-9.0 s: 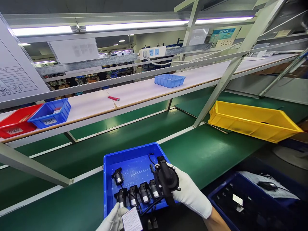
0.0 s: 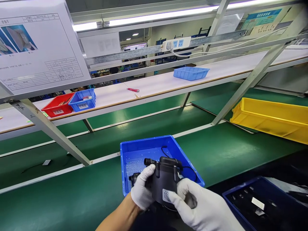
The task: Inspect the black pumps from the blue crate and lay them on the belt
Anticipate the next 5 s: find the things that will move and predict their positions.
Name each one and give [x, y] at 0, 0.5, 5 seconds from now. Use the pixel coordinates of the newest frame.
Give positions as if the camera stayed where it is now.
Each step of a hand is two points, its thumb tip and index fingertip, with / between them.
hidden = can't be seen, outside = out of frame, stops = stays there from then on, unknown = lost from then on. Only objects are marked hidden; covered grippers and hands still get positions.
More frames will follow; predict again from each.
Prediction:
black pump with tagged cable: [165, 180] [163, 180] [172, 149]
left hand: [152, 166]/[163, 170] [150, 166]/[161, 170] [113, 167]/[125, 177]
right hand: [166, 189]/[184, 204] [167, 189]/[181, 202] [170, 148]/[163, 156]

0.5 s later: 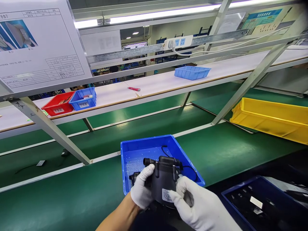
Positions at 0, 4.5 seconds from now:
black pump with tagged cable: [165, 180] [173, 148]
left hand: [152, 165]/[163, 169] [114, 166]/[125, 177]
right hand: [169, 189]/[183, 201] [172, 147]/[165, 155]

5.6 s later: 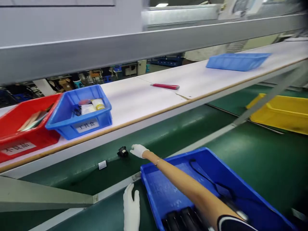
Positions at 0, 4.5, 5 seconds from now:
black pump with tagged cable: [174, 222] outside outside

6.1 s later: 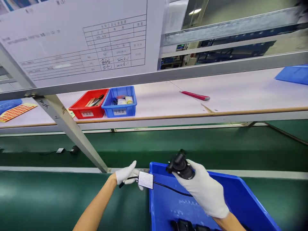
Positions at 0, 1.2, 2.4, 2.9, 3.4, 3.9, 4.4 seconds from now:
black pump with tagged cable: [181, 166] [154, 150] stops
black pump with tagged cable: [183, 226] [180, 222] outside hidden hidden hidden hidden
left hand: [136, 160]/[146, 182] [158, 204]/[157, 197] outside unknown
right hand: [176, 169]/[186, 161] [170, 223]/[172, 209] unknown

